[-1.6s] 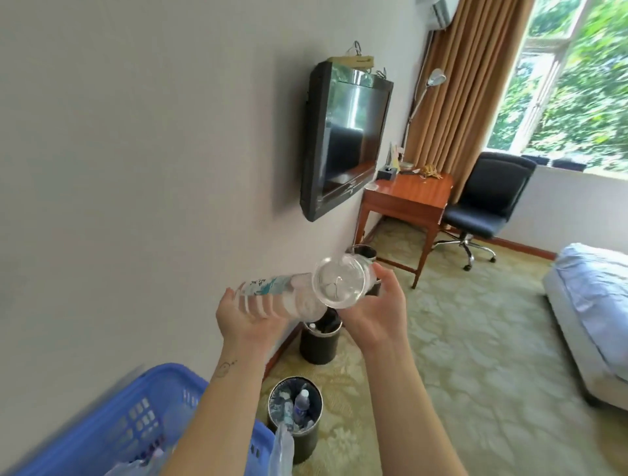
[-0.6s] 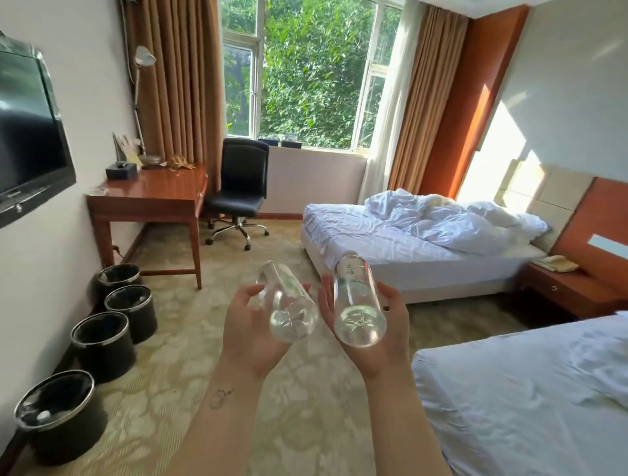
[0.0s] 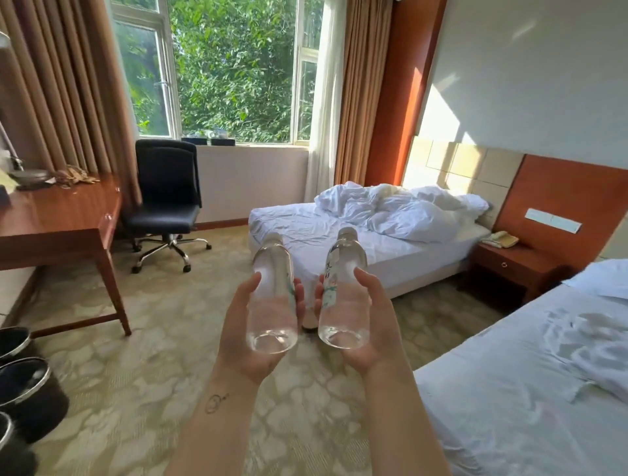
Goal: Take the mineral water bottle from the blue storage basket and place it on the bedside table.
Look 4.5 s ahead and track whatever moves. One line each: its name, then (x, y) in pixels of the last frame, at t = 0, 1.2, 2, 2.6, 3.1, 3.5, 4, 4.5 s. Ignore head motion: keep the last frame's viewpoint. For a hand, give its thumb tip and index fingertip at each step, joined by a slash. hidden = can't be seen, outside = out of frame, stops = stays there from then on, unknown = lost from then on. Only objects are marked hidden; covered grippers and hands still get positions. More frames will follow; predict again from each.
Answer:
clear water bottle with white cap: (272, 296) (395, 203) (415, 183) (465, 185) (488, 185) (505, 180) (536, 185) (543, 191)
clear water bottle with white cap: (344, 292) (429, 212) (440, 189) (496, 193) (514, 191) (522, 188) (553, 189) (558, 193)
left hand: (268, 271)/(301, 274) (397, 192)/(408, 199) (417, 172)/(425, 181) (467, 177)/(476, 183) (491, 177)/(498, 183) (507, 175)/(514, 179) (538, 179)/(544, 184) (547, 183)/(550, 193)
right hand: (346, 271)/(319, 278) (431, 199)/(423, 208) (440, 179)/(439, 187) (496, 185)/(495, 190) (514, 183)/(514, 189) (521, 181)/(523, 187) (552, 184)/(557, 186) (556, 188)/(563, 190)

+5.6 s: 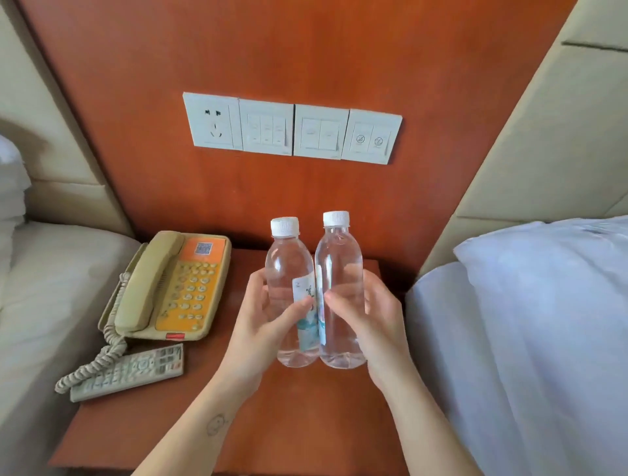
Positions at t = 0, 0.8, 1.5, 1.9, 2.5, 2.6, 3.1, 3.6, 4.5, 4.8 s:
clear water bottle with white cap: (292, 296) (275, 249) (258, 231) (259, 226) (259, 224) (259, 225) (264, 225) (264, 225) (264, 227) (268, 224)
clear water bottle with white cap: (339, 293) (305, 254) (287, 228) (288, 225) (288, 223) (288, 223) (292, 224) stops
left hand: (309, 298)/(295, 277) (293, 274)/(263, 241) (269, 256)/(249, 234) (267, 252)/(250, 230) (268, 252)/(247, 227) (269, 252)/(251, 231) (274, 253)/(255, 232) (275, 253)/(257, 232) (281, 255)/(244, 223) (275, 254)/(244, 224)
right hand: (326, 293)/(335, 270) (285, 276)/(312, 243) (285, 251)/(293, 231) (287, 246)/(295, 229) (280, 253)/(297, 236) (280, 252)/(296, 237) (284, 252)/(299, 235) (286, 253)/(300, 235) (283, 253)/(305, 231) (289, 256)/(316, 234)

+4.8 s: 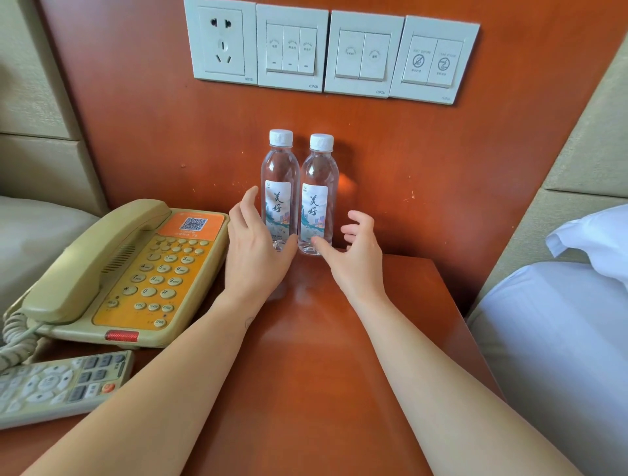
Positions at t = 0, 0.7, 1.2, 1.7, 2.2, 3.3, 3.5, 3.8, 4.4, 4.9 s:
left hand: (292, 237)/(253, 190) (324, 168)/(303, 118) unknown
right hand: (312, 238)/(348, 213) (357, 214)/(365, 210) unknown

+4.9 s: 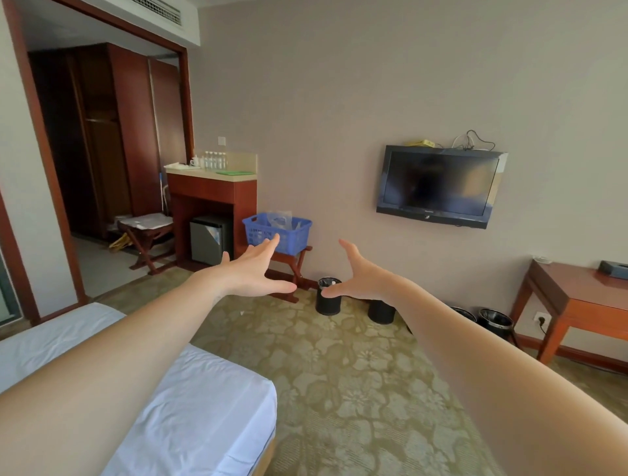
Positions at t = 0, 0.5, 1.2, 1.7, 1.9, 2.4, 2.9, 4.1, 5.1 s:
left hand: (297, 284)/(278, 233) (311, 272)/(301, 232) (336, 232)/(324, 212) (341, 222)/(330, 207) (326, 216)/(317, 203) (295, 198)/(291, 193) (285, 198)/(284, 196) (282, 190)/(274, 182) (277, 198)/(272, 190)
right hand: (319, 291)/(338, 238) (349, 282)/(348, 234) (354, 242)/(350, 215) (359, 230)/(354, 213) (350, 222)/(346, 213) (323, 200)/(321, 197) (310, 200)/(308, 198) (292, 192)/(291, 187) (284, 196)/(286, 189)

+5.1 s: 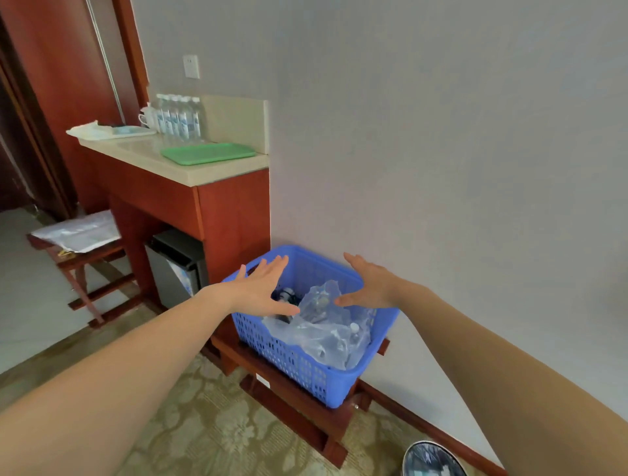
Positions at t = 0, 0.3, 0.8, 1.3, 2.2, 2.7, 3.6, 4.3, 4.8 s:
clear water bottle with white cap: hidden hidden hidden (321, 361) (321, 361) (319, 363) (320, 353) (324, 321) (322, 289)
clear water bottle with white cap: hidden hidden hidden (344, 330) (341, 356) (339, 368) (336, 359) (337, 322) (336, 285)
translucent plastic bag: (322, 329) (322, 329) (322, 329) (322, 329) (322, 329) (322, 329) (323, 322) (324, 307) (328, 291)
left hand: (298, 308)/(286, 255) (316, 298)/(304, 259) (331, 312)/(318, 283) (333, 315)/(323, 293) (323, 368)/(325, 369) (318, 374)/(332, 377) (330, 359)/(322, 364) (326, 333)/(330, 327) (327, 294)/(322, 287)
right hand: (334, 299)/(345, 250) (337, 296)/(345, 255) (340, 314)/(343, 284) (332, 316)/(336, 295) (340, 363)/(341, 358) (348, 364)/(345, 356) (340, 360)/(339, 358) (341, 335)/(342, 322) (341, 301)/(340, 291)

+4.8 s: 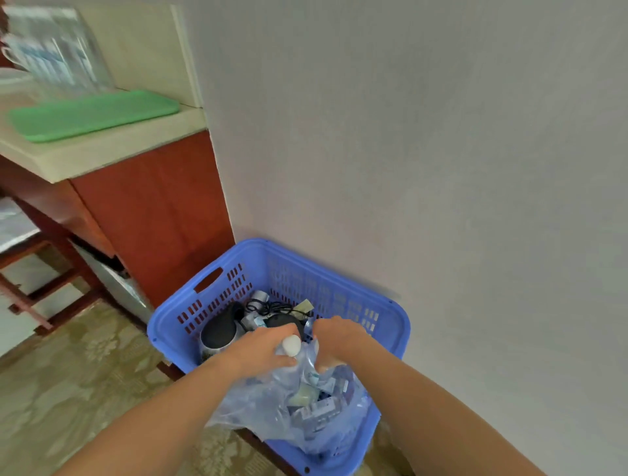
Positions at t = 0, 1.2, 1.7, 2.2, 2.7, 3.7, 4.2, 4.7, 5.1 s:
clear water bottle with white cap: (287, 363) (102, 372) outside hidden hidden hidden hidden hidden hidden
clear water bottle with white cap: (314, 341) (153, 342) outside hidden hidden hidden hidden hidden hidden
translucent plastic bag: (292, 398) outside outside hidden hidden hidden hidden hidden hidden
left hand: (299, 358)/(292, 345) (101, 301)/(95, 288) outside unknown
right hand: (322, 365)/(321, 340) (117, 285)/(142, 268) outside unknown

